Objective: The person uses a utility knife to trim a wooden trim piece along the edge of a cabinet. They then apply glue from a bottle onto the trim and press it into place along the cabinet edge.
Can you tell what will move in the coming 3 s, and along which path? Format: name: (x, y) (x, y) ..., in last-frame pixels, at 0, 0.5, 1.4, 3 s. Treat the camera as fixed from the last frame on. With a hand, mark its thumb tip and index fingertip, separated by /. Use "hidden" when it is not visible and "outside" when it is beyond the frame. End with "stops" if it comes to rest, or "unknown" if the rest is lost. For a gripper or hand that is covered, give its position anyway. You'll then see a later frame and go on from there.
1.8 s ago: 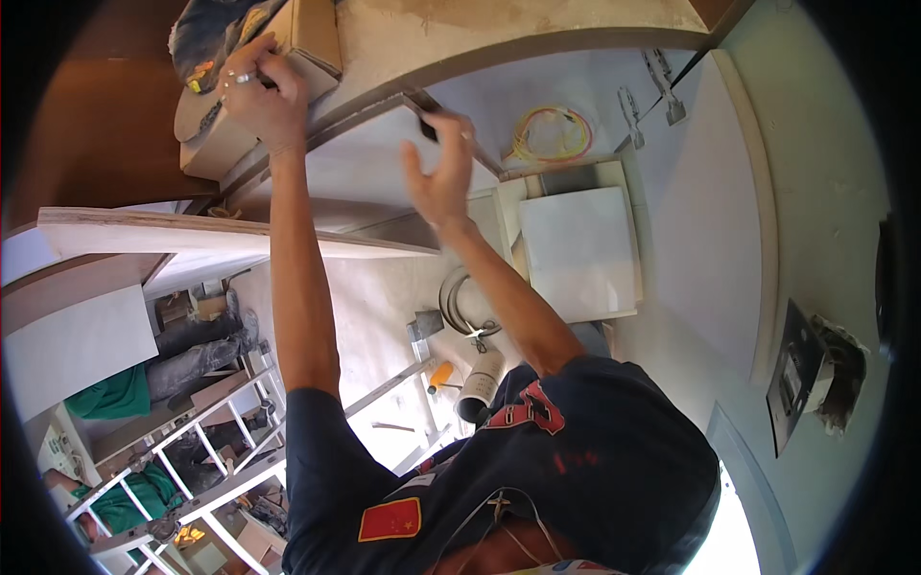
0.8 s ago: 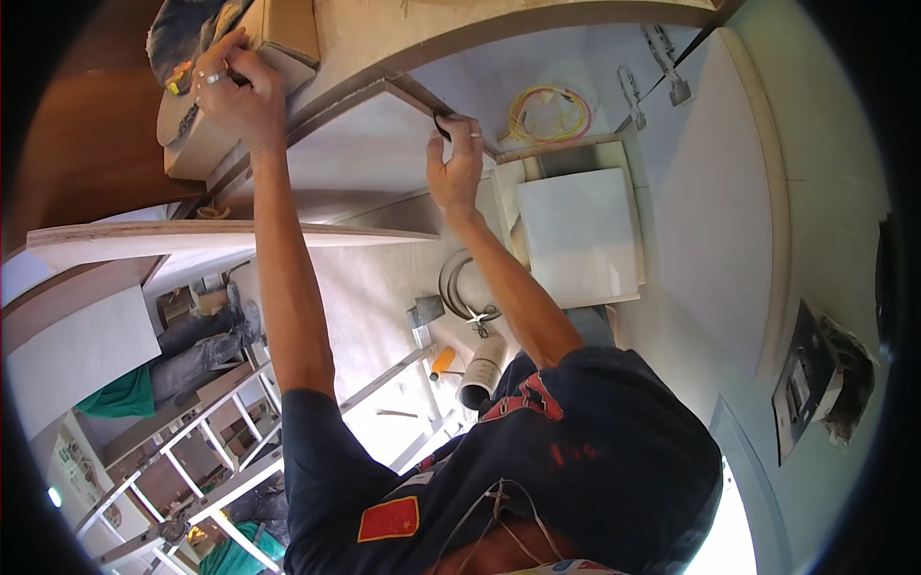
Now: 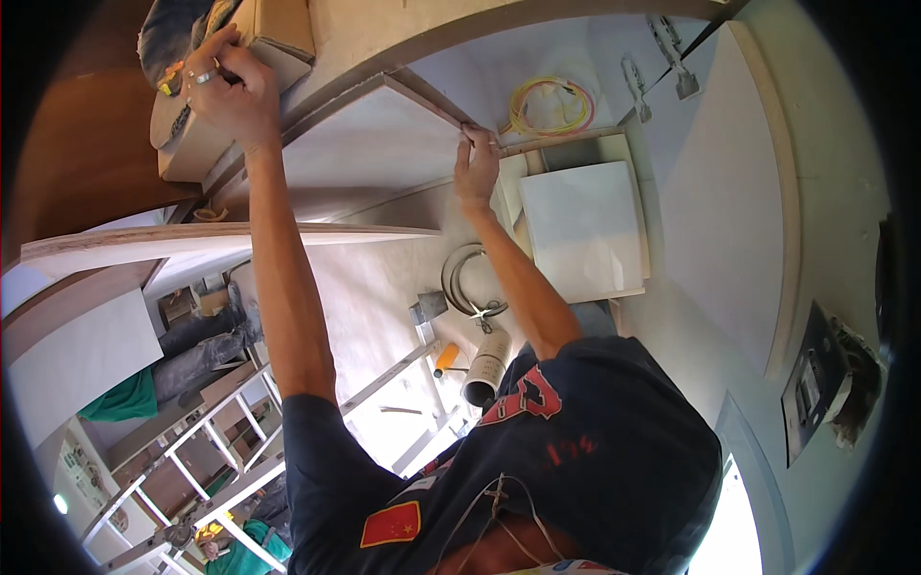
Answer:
small black blade tool: (466, 135) (496, 148) (479, 145) (507, 155)
left hand: (224, 44)/(234, 30) (214, 51)/(225, 34) (214, 51)/(226, 36) (198, 59)/(217, 33)
right hand: (460, 139)/(460, 128) (493, 145)/(492, 138) (473, 147)/(475, 138) (507, 158)/(509, 153)

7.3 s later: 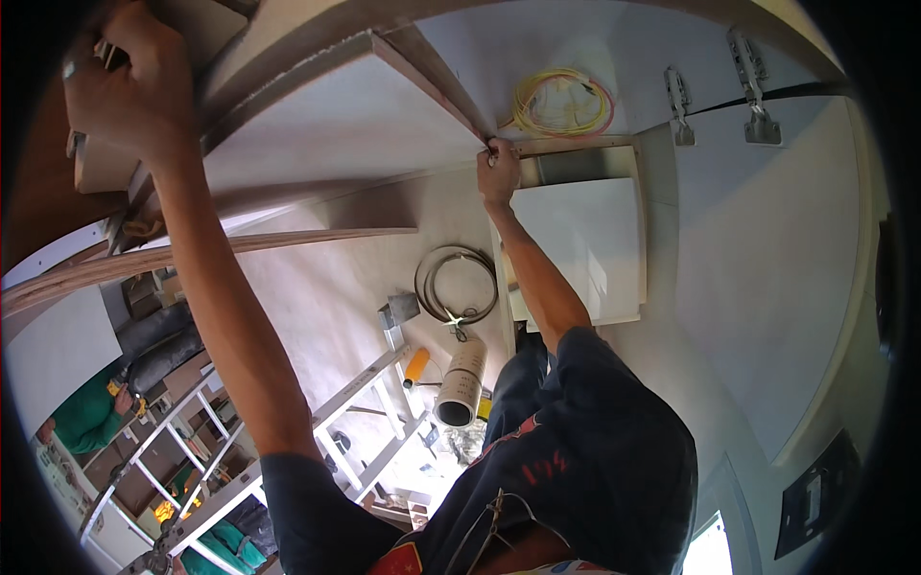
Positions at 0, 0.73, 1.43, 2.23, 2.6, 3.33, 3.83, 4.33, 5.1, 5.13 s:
small black blade tool: (489, 149) (484, 148) (486, 149) (475, 141) (478, 145) (487, 160) (484, 155) (500, 189) (521, 239) (524, 239)
long brown trim strip: (368, 411) (368, 411) (368, 411) (368, 411) (368, 411) (368, 411) (368, 411) (368, 411) (396, 417) (397, 412)
right hand: (482, 149)/(488, 141) (477, 149)/(484, 139) (480, 150)/(487, 143) (468, 144)/(475, 135) (474, 150)/(480, 140) (487, 163)/(488, 153) (481, 158)/(481, 147) (541, 203)/(546, 190) (515, 244)/(517, 231) (517, 242)/(519, 230)

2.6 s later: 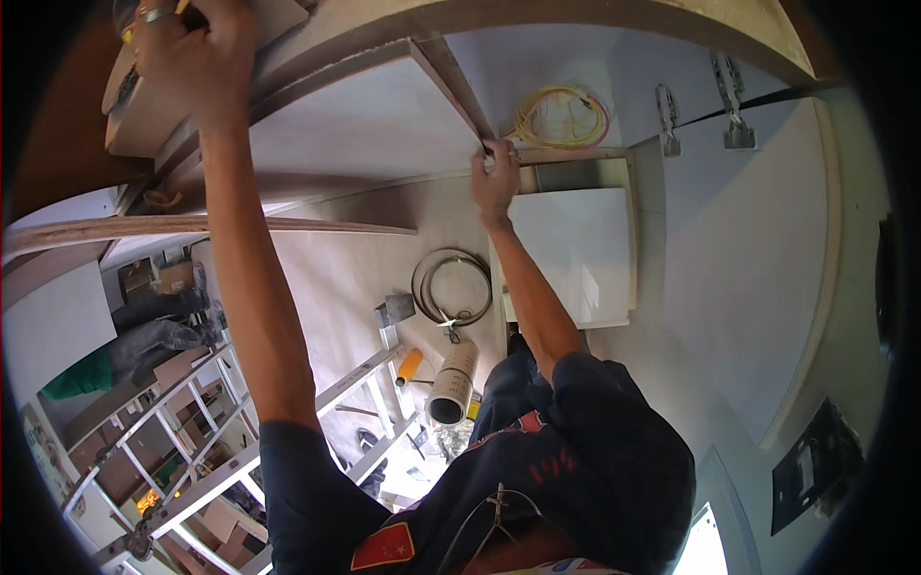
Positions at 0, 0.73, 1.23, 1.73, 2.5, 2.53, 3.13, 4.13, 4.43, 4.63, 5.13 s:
small black blade tool: (488, 151) (495, 165) (492, 161) (504, 194) (521, 243) (523, 243) (516, 252) (513, 273) (502, 271) (517, 258) (565, 230)
long brown trim strip: (358, 411) (358, 411) (358, 411) (358, 411) (382, 416) (383, 411) (386, 401) (442, 497) (428, 479) (396, 432) (379, 291)
right hand: (484, 155)/(490, 146) (494, 168)/(496, 159) (489, 163)/(490, 153) (542, 210)/(547, 199) (515, 247)/(518, 235) (517, 245)/(519, 234) (511, 255)/(515, 246) (509, 274)/(511, 267) (498, 272)/(499, 265) (512, 259)/(512, 249) (564, 231)/(563, 223)

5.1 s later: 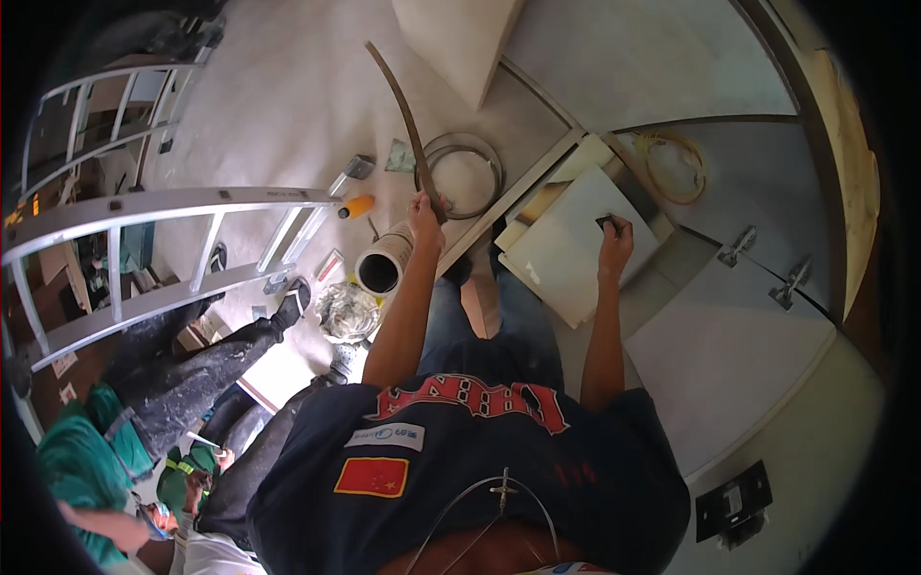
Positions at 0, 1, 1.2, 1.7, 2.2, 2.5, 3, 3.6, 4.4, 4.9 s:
small black blade tool: (607, 223) (637, 131) (626, 124) (632, 122) (655, 123) (665, 123) (665, 124) (680, 121) (750, 95) (758, 103)
long brown trim strip: (409, 122) (479, 133) stops
left hand: (424, 194)/(430, 190) outside unknown
right hand: (608, 222)/(609, 216) (633, 124)/(639, 126) (622, 117)/(632, 123) (629, 116)/(637, 120) (649, 113)/(658, 118) (658, 117)/(671, 117) (661, 111)/(669, 114) (675, 111)/(681, 115) (733, 88)/(746, 95) (744, 96)/(753, 106)

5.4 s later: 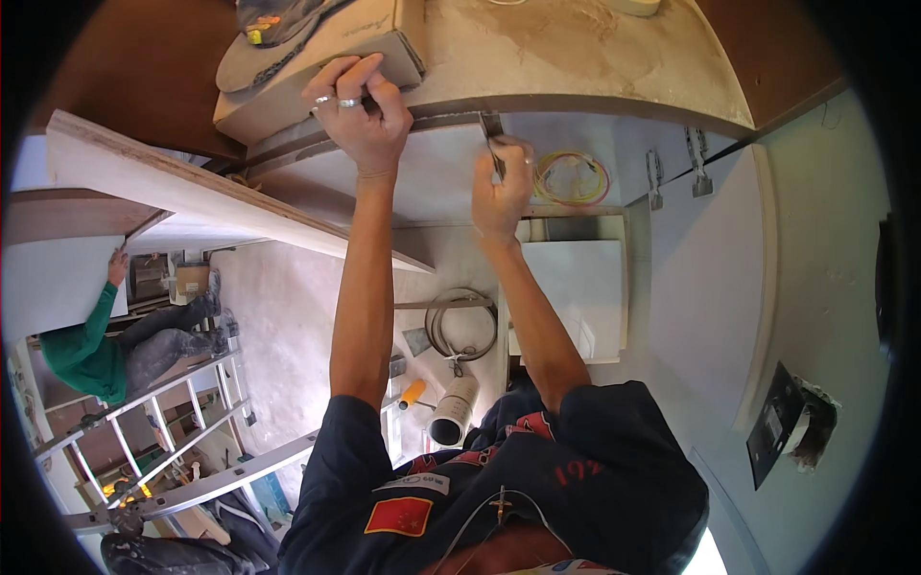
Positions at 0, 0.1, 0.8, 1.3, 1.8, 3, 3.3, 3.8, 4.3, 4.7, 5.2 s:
small black blade tool: (492, 134) (503, 173) (503, 165) (504, 170) (513, 166) (477, 130) (490, 167) (483, 190) (562, 198) (498, 46) hidden
left hand: (373, 75)/(381, 57) (372, 75)/(380, 57) (387, 75)/(385, 60) (382, 85)/(381, 64) (363, 94)/(372, 73) (359, 85)/(366, 67) (357, 86)/(365, 68) (354, 81)/(363, 64) (354, 84)/(362, 66) (362, 72)/(357, 52) (466, 326)/(461, 296)
right hand: (481, 153)/(487, 150) (487, 168)/(493, 165) (497, 159)/(492, 158) (497, 176)/(500, 170) (530, 176)/(530, 168) (466, 137)/(474, 128) (479, 170)/(488, 161) (478, 197)/(481, 193) (560, 202)/(566, 190) (512, 4)/outside (456, 299)/(424, 310)

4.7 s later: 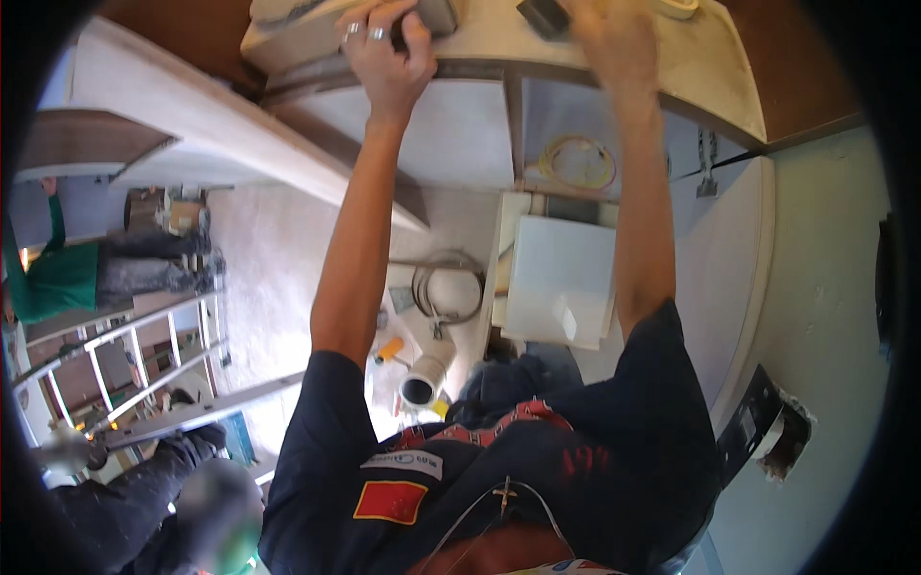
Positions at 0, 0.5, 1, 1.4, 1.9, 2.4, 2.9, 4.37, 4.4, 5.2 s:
orange glue bottle with black cap: (389, 349) (389, 349) (389, 349) (389, 349) (389, 349) (389, 349) (397, 351) (376, 359) (377, 359) (454, 366)
gray-green flat scraper: (401, 299) (401, 299) (401, 299) (401, 299) (401, 299) (401, 299) (405, 297) (443, 296) (445, 297) (536, 187)
left hand: (408, 16)/outside (460, 279)/(460, 249) (501, 335)/(482, 308) (470, 359)/(450, 338) (429, 421)/(410, 410) (404, 385)/(385, 381) (417, 355)/(394, 351) (394, 365)/(377, 346) (398, 364)/(380, 344) (480, 375)/(465, 349)
right hand: outside (454, 253)/(420, 259) (549, 164)/(541, 167) (456, 222)/(459, 228) (440, 316)/(444, 305) (421, 303)/(418, 282) (427, 301)/(415, 278) (450, 286)/(454, 277) (454, 283)/(456, 274) (545, 183)/(548, 179)

